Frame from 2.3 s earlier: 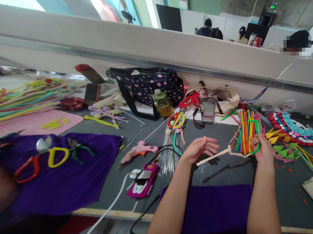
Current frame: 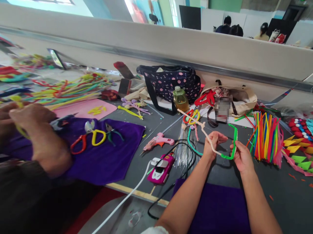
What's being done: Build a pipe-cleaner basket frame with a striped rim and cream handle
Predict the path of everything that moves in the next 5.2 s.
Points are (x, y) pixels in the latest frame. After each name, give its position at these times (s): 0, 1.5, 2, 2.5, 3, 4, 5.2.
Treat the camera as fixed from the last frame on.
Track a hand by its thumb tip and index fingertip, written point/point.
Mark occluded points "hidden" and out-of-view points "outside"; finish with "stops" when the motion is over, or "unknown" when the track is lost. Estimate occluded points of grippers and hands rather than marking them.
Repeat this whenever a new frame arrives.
green and cream pipe-cleaner frame: (219, 139) (234, 125) (235, 125) (234, 128) (234, 127) (229, 125) (241, 142)
left hand: (218, 132)/(222, 137) (229, 140)/(226, 136) (228, 139)/(227, 138) (221, 134)/(223, 136) (221, 134)/(224, 136) (228, 140)/(226, 136) (226, 138)/(230, 144)
right hand: (235, 142)/(234, 143) (235, 141)/(236, 140) (238, 140)/(236, 139) (238, 141)/(238, 140) (238, 141)/(240, 142) (238, 140)/(238, 140) (263, 139)/(259, 136)

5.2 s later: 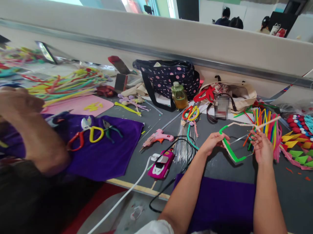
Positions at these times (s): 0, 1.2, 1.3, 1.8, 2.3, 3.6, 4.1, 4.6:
green and cream pipe-cleaner frame: (241, 138) (240, 139) (241, 140) (238, 139) (236, 139) (230, 132) (227, 131) (226, 141)
left hand: (225, 134)/(229, 139) (223, 131)/(223, 134) (223, 132)/(222, 134) (221, 128)/(221, 131) (217, 124)/(219, 132) (216, 118)/(216, 120) (213, 123)/(213, 125) (213, 118)/(216, 123)
right hand: (262, 134)/(257, 132) (259, 135)/(258, 136) (259, 135)/(257, 136) (256, 135)/(255, 136) (255, 136)/(254, 137) (247, 132)/(246, 132) (244, 140)/(243, 137) (235, 156)/(232, 153)

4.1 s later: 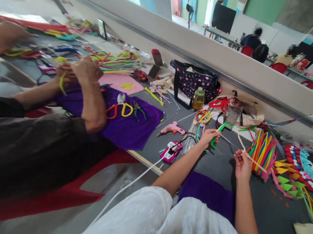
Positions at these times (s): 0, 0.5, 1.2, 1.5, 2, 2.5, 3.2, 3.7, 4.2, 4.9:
green and cream pipe-cleaner frame: (231, 143) (228, 151) (226, 146) (229, 145) (229, 145) (228, 146) (226, 143) (221, 143) (219, 143) (215, 145)
left hand: (222, 133)/(221, 134) (223, 129)/(224, 133) (220, 126)/(228, 126) (222, 130)/(229, 128) (221, 130)/(227, 129) (213, 131)/(226, 130) (213, 129)/(229, 129) (223, 134)/(232, 133) (231, 143)/(233, 143) (230, 143)/(230, 144)
right hand: (243, 154)/(242, 152) (232, 166)/(229, 163) (226, 161)/(221, 159) (238, 153)/(236, 151) (234, 152)/(235, 152) (233, 152)/(235, 152) (234, 147)/(235, 148) (231, 148)/(231, 149) (227, 150)/(227, 151) (224, 151)/(222, 153)

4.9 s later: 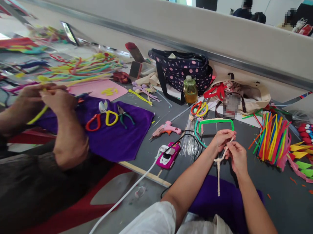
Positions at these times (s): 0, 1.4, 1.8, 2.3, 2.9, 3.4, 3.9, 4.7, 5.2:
green and cream pipe-cleaner frame: (217, 138) (243, 131) (250, 130) (251, 128) (249, 126) (246, 125) (247, 126) (241, 128) (245, 127)
left hand: (235, 133)/(234, 134) (232, 130)/(239, 138) (244, 146)/(241, 144) (245, 145)/(241, 143) (243, 144)/(240, 142) (238, 138)/(238, 135) (239, 139)/(238, 136) (230, 132)/(228, 128) (234, 135)/(233, 131)
right hand: (228, 144)/(227, 147) (250, 141)/(249, 143) (259, 141)/(256, 143) (256, 141)/(255, 141) (249, 141)/(248, 140) (243, 142)/(241, 141) (241, 142)/(239, 142) stops

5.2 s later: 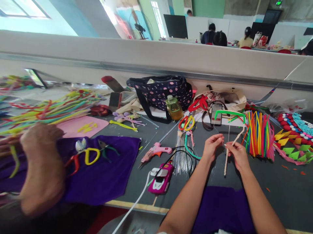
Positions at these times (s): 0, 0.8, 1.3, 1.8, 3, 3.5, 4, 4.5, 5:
green and cream pipe-cleaner frame: (229, 129) (232, 128) (232, 127) (232, 127) (238, 128) (238, 128) (222, 124) (222, 122) (220, 122)
left hand: (222, 139)/(221, 135) (228, 143)/(227, 141) (228, 142)/(227, 141) (229, 144)/(228, 140) (231, 146)/(232, 145) (228, 144)/(230, 145) (223, 140)/(224, 139) stops
right hand: (228, 145)/(227, 144) (230, 143)/(228, 142) (230, 143)/(229, 142) (230, 143)/(229, 141) (245, 114)/(245, 117) (247, 114)/(248, 118) (246, 128)/(246, 127) (228, 138)/(227, 138) (226, 141)/(225, 141)

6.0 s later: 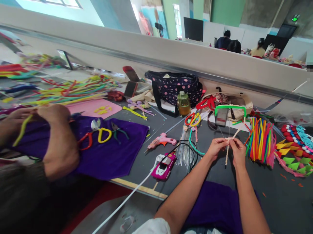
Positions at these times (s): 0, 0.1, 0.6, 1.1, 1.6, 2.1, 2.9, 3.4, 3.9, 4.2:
green and cream pipe-cleaner frame: (229, 124) (229, 123) (233, 123) (233, 137) (232, 131) (230, 126) stops
left hand: (229, 142)/(229, 143) (230, 143)/(230, 143) (212, 130)/(219, 132) (219, 135)/(220, 135) (218, 134)/(218, 135) (220, 134)/(220, 136) (218, 133)/(222, 135) (227, 140)/(226, 138) (225, 137)/(226, 138) (224, 137)/(226, 138)
right hand: (231, 141)/(230, 139) (231, 141)/(230, 139) (248, 139)/(245, 140) (254, 140)/(251, 141) (248, 139)/(246, 138) (231, 143)/(231, 143) (235, 142)/(236, 142) (237, 141)/(236, 141) stops

